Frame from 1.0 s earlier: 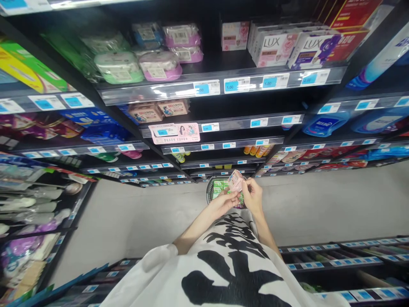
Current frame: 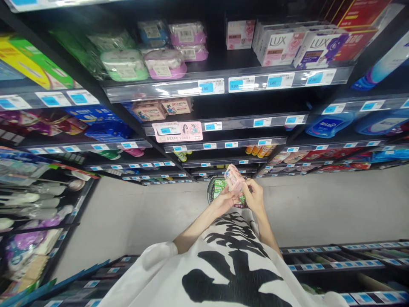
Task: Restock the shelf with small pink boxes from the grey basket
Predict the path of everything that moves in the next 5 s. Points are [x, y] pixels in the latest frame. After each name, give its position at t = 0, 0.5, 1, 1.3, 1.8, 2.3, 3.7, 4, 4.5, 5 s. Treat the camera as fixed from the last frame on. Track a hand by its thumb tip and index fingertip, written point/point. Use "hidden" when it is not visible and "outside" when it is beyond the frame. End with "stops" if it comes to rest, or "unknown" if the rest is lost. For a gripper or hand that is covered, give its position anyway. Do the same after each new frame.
small pink soap box: [234, 179] [231, 178] [232, 178] [229, 176] [226, 175] [224, 177] [230, 175] [234, 177] [248, 185] [248, 186]
left hand: [237, 192]/[236, 184] [236, 187]/[235, 180] [241, 192]/[236, 180] [242, 192]/[233, 179] [241, 191]/[226, 175] [239, 192]/[225, 178] [241, 193]/[229, 176] [243, 196]/[234, 175] [240, 201]/[243, 177] [242, 199]/[241, 180]
right hand: [242, 183]/[244, 191] [238, 184]/[242, 192] [243, 183]/[246, 192] [245, 183]/[247, 191] [245, 181]/[244, 186] [240, 181]/[241, 187] [246, 179]/[246, 186] [247, 177]/[244, 175] [250, 175]/[248, 178] [253, 173]/[252, 179]

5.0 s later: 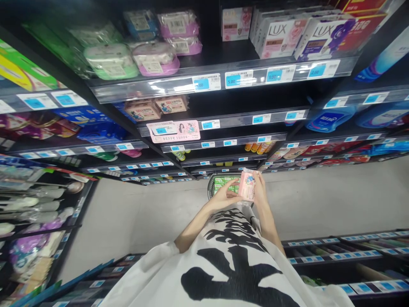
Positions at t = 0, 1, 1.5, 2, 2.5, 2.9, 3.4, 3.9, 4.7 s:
small pink soap box: [248, 185] [242, 190] [222, 177] [220, 176] [249, 189] [251, 190] [227, 175] [205, 171] [174, 106]
left hand: [243, 200]/[240, 179] [247, 199]/[243, 189] [229, 181]/[224, 175] [230, 183]/[220, 174] [243, 203]/[256, 198] [244, 203]/[256, 198] [232, 185]/[226, 174] [207, 176]/[202, 170] [204, 180]/[203, 175]
right hand: [253, 172]/[252, 178] [247, 177]/[249, 181] [235, 183]/[233, 177] [237, 180]/[235, 176] unknown

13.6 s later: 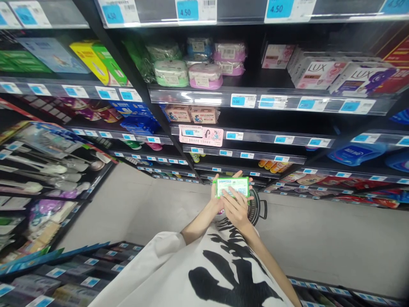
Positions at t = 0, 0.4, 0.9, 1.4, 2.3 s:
green soap pack: [233, 187] [251, 192] [251, 188] [235, 197] [238, 214]
left hand: [224, 174]/[239, 175] [242, 188]/[246, 177] [238, 198]/[242, 178] [228, 201]/[230, 196] [228, 225]/[238, 218]
right hand: [227, 201]/[219, 196] [241, 193]/[253, 182] [252, 188]/[251, 188] [230, 201]/[242, 199] [257, 211]/[245, 208]

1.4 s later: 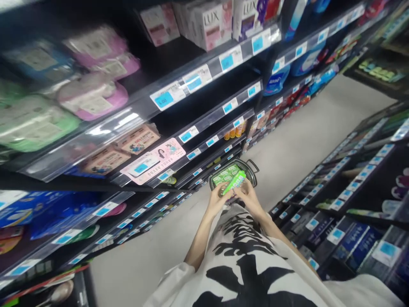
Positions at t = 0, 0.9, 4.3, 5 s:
green soap pack: [234, 182] [246, 192] hidden hidden
left hand: [232, 190]/[229, 184] [247, 206]/[250, 194] [250, 118]/[250, 110] [243, 211]/[240, 210]
right hand: [234, 189]/[239, 178] [256, 176]/[247, 182] unknown

